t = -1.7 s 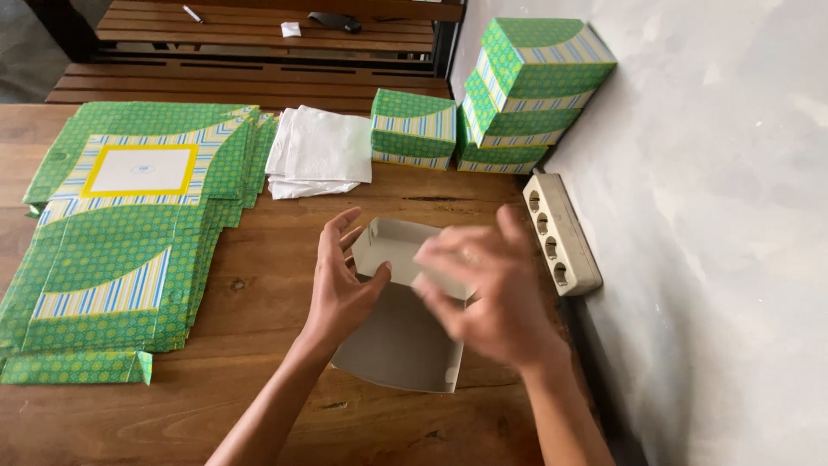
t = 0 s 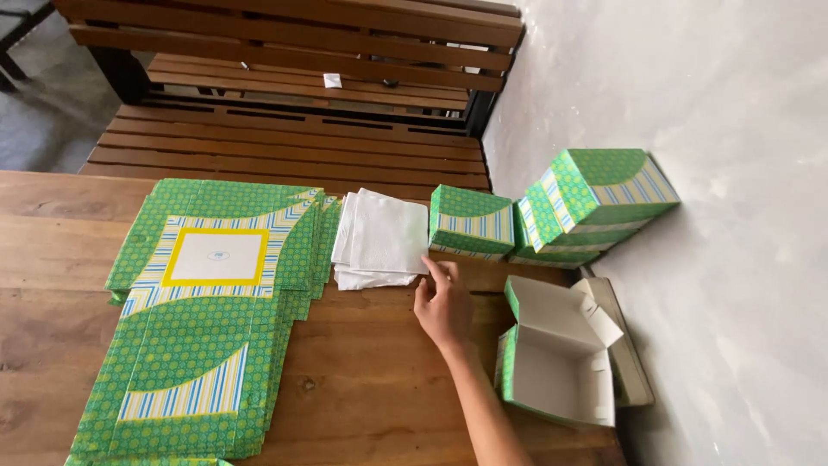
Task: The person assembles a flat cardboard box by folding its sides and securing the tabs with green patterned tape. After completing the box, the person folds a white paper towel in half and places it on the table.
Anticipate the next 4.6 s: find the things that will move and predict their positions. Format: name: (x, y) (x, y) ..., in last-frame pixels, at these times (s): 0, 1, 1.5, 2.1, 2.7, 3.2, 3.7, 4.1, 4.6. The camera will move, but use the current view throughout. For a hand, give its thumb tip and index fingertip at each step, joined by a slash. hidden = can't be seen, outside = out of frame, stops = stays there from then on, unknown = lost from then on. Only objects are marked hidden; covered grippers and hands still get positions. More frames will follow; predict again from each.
white paper towel: (389, 233) (384, 375) (412, 432) (408, 435) outside (389, 448) outside (397, 459) (399, 456)
right hand: (424, 283)/(422, 260) (427, 443)/(423, 441) outside/(419, 446) outside/(394, 437) outside outside outside (484, 460)/(470, 455) (484, 458)/(472, 454)

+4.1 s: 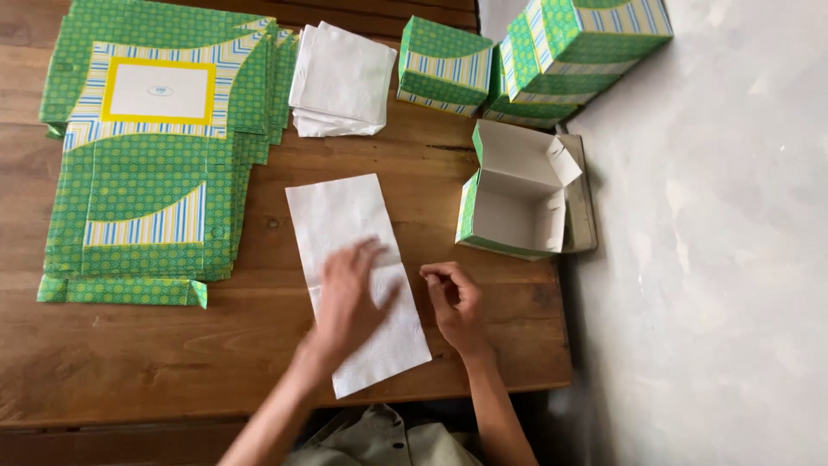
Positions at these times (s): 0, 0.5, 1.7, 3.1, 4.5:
white paper towel: (358, 280) (360, 277) (384, 287) (388, 289) (374, 279)
left hand: (396, 280)/(381, 238) (407, 286)/(410, 268) (409, 299)/(419, 277) (413, 299)/(424, 281) (429, 314)/(406, 285)
right hand: (432, 275)/(420, 271) (433, 275)/(423, 272) (415, 299)/(415, 311) (419, 297)/(417, 312) (435, 292)/(416, 299)

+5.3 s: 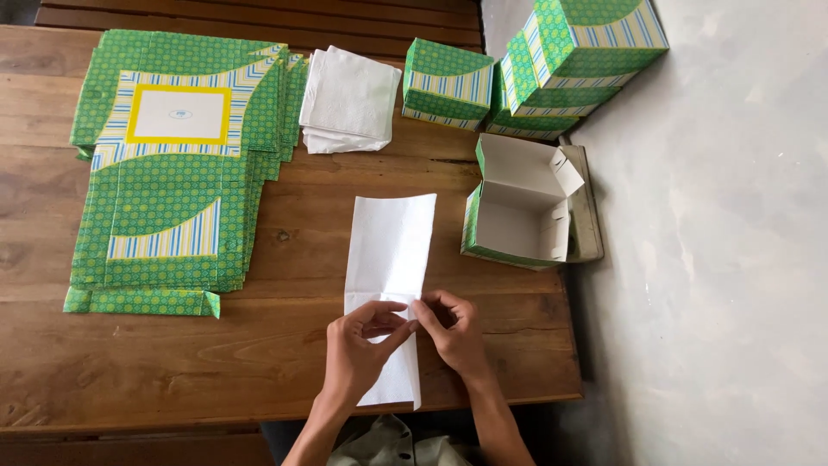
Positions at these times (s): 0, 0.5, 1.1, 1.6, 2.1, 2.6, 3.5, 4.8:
white paper towel: (387, 296) (382, 302) (375, 309) (388, 317) (368, 282) (371, 282) (372, 285) (372, 298)
left hand: (415, 325)/(407, 312) (403, 323)/(406, 317) (393, 315)/(400, 318) (350, 312)/(357, 307) (272, 327)/(260, 302) (381, 331)/(363, 282) (378, 335)/(358, 286) (358, 355)/(315, 306)
right hand: (414, 305)/(414, 316) (401, 317)/(402, 315) (397, 328)/(398, 315) (442, 305)/(442, 303) (483, 304)/(479, 295) (389, 326)/(394, 284) (415, 313)/(427, 272) (366, 311)/(373, 269)

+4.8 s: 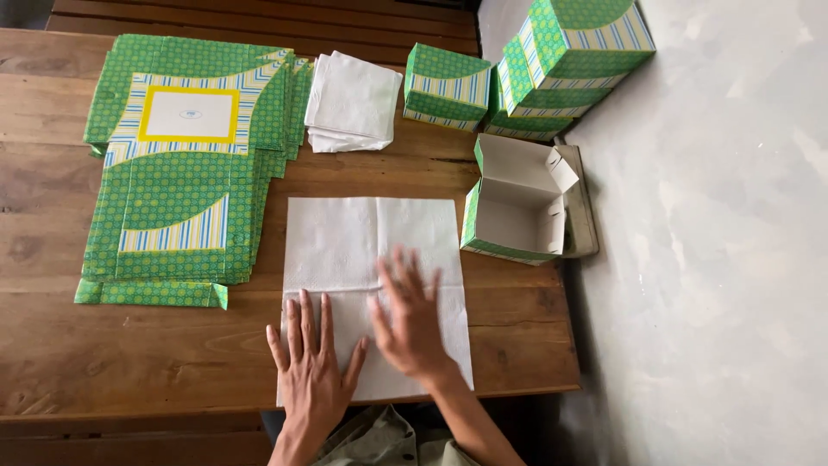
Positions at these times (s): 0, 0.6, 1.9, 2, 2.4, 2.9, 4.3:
white paper towel: (378, 289) (372, 297) (366, 300) (370, 300) (369, 299) (369, 311) (369, 291)
left hand: (364, 344)/(323, 296) (375, 338)/(326, 290) (334, 284)/(304, 237) (335, 283)/(304, 236) (368, 288)/(359, 248) (332, 330)/(335, 289) (277, 332)/(273, 333)
right hand: (372, 301)/(379, 260) (417, 288)/(424, 251) (395, 265)/(411, 230) (408, 265)/(424, 231) (379, 283)/(379, 245) (439, 306)/(441, 269) (443, 318)/(443, 312)

